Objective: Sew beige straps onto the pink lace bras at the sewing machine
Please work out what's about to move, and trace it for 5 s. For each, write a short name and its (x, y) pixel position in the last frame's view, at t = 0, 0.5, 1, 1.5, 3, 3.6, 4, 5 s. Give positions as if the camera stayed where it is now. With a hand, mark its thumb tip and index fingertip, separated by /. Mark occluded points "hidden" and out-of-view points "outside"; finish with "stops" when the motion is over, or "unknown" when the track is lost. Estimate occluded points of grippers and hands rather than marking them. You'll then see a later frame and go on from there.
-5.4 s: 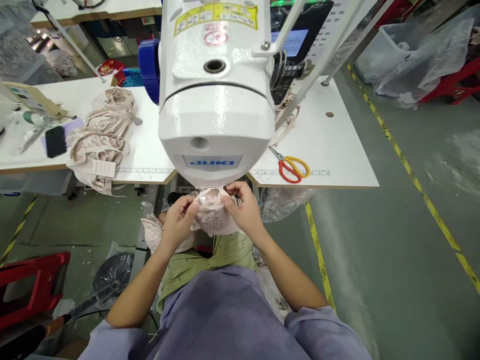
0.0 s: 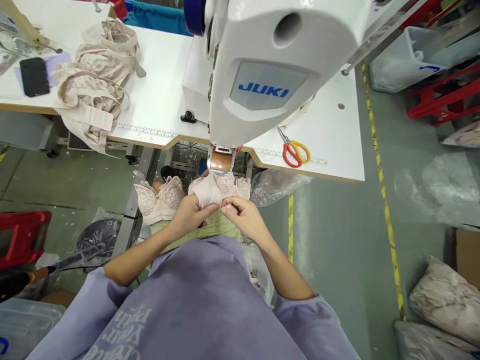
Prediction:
pink lace bra: (209, 191) (212, 192) (214, 191) (212, 190) (212, 167) (209, 162) (214, 169) (208, 164)
beige strap: (221, 206) (227, 207) (216, 212) (212, 219) (225, 162) (229, 158) (231, 156) hidden
right hand: (223, 208)/(222, 209) (229, 212)/(232, 207) (224, 207)/(222, 209) (222, 204)/(220, 205) (231, 161)/(227, 163) (234, 164)/(220, 159) (237, 164)/(228, 159) unknown

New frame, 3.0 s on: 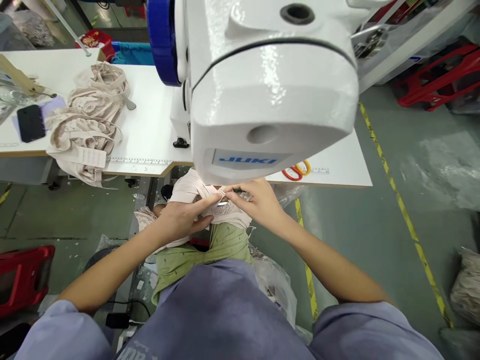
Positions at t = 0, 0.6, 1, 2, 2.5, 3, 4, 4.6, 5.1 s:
pink lace bra: (210, 200) (206, 196) (212, 202) (206, 197) (208, 196) (211, 197) (239, 233) (225, 224) (229, 221)
beige strap: (223, 193) (227, 189) (228, 186) hidden hidden hidden hidden (232, 233) hidden
left hand: (209, 214)/(218, 197) (209, 211)/(213, 191) (205, 213)/(215, 197) (221, 209)/(218, 189) (221, 210)/(219, 189) (219, 210)/(219, 188) (236, 260)/(244, 242) (221, 233)/(220, 247) (218, 226)/(212, 239)

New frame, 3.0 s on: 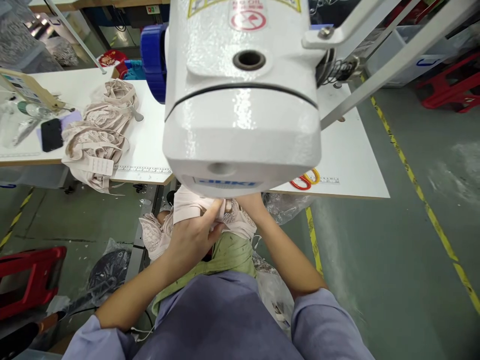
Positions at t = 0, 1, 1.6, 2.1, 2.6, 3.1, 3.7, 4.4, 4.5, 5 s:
pink lace bra: (209, 208) (235, 247) (222, 236) (228, 233) (215, 238) (221, 237) (219, 237) (215, 236) (214, 236) (204, 237)
red and yellow scissors: (304, 180) (304, 180) (304, 180) (304, 180) (288, 213) (234, 263) (236, 269) (238, 259) (252, 255) (300, 177)
left hand: (217, 221)/(217, 199) (230, 276)/(239, 257) (218, 246)/(217, 259) (215, 237)/(210, 251) (205, 236)/(206, 249) (210, 236)/(210, 249) (208, 234)/(206, 245) (206, 233)/(204, 244) (203, 233)/(201, 244) (217, 256)/(219, 270)

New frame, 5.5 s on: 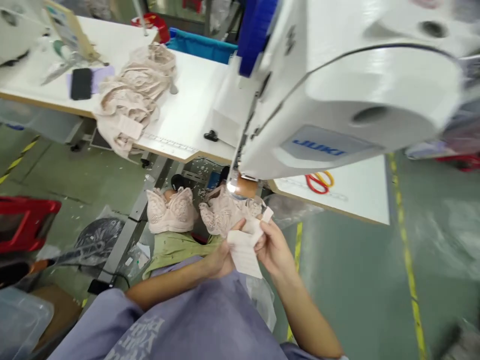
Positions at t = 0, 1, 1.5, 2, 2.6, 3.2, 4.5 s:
pink lace bra: (236, 222) (230, 193) (229, 191) (232, 191) (228, 189) (233, 190) (258, 236)
left hand: (229, 242)/(248, 222) (235, 209)/(242, 186) (236, 207)/(242, 183) (235, 206)/(242, 183) (232, 205)/(237, 182) (241, 206)/(248, 184) (252, 242)/(270, 227)
right hand: (263, 220)/(258, 224) (259, 167)/(254, 160) (259, 164)/(252, 161) unknown

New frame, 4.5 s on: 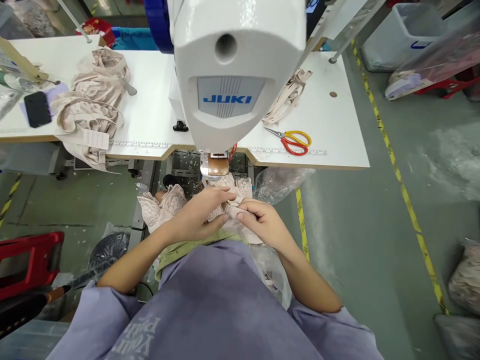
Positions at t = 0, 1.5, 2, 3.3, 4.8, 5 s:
pink lace bra: (234, 212) (262, 207) (222, 196) (243, 220) (224, 232) (233, 222)
beige strap: (235, 208) (322, 186) hidden hidden hidden hidden
beige strap: hidden hidden hidden hidden (237, 207) (250, 189)
left hand: (228, 218)/(241, 200) (195, 206)/(201, 198) (206, 214)/(206, 204) (236, 198)/(227, 209) (239, 206)/(238, 218) (251, 206)/(254, 211)
right hand: (236, 212)/(238, 222) (356, 202)/(323, 198) (240, 191)/(249, 179) (276, 140)/(264, 145) (243, 201)/(231, 215) (253, 178)/(244, 182)

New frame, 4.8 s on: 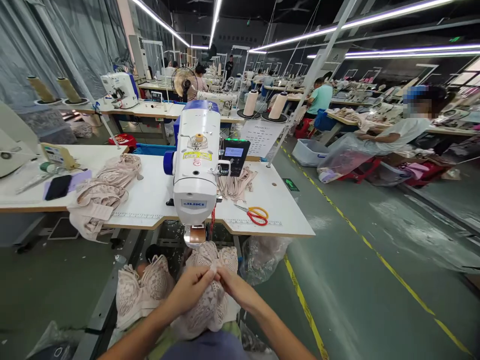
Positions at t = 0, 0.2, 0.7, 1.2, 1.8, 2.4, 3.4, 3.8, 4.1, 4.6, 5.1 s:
pink lace bra: (204, 300) (212, 288) (199, 263) (198, 271) (198, 266) (200, 263) (202, 260) (201, 261) (200, 261) (206, 259) (204, 265)
beige strap: (215, 272) (224, 255) (206, 235) (203, 238) (204, 233) (206, 234) hidden hidden hidden hidden (210, 239)
left hand: (215, 270)/(217, 285) (224, 269)/(229, 276) (194, 243)/(197, 234) (195, 245)/(201, 238) (197, 238)/(203, 237) (197, 238)/(202, 237) (190, 241)/(195, 239) (189, 241)/(194, 239) (190, 242)/(195, 239) (209, 256)/(206, 236) (197, 260)/(189, 241)
right hand: (219, 266)/(212, 283) (225, 245)/(221, 249) (208, 224)/(210, 227) (202, 218)/(202, 220) (203, 218)/(202, 220) (204, 218)/(201, 219) (202, 215)/(202, 216) (201, 215)/(202, 216) (204, 216)/(204, 217) (204, 218)/(205, 221) (211, 234)/(210, 236)

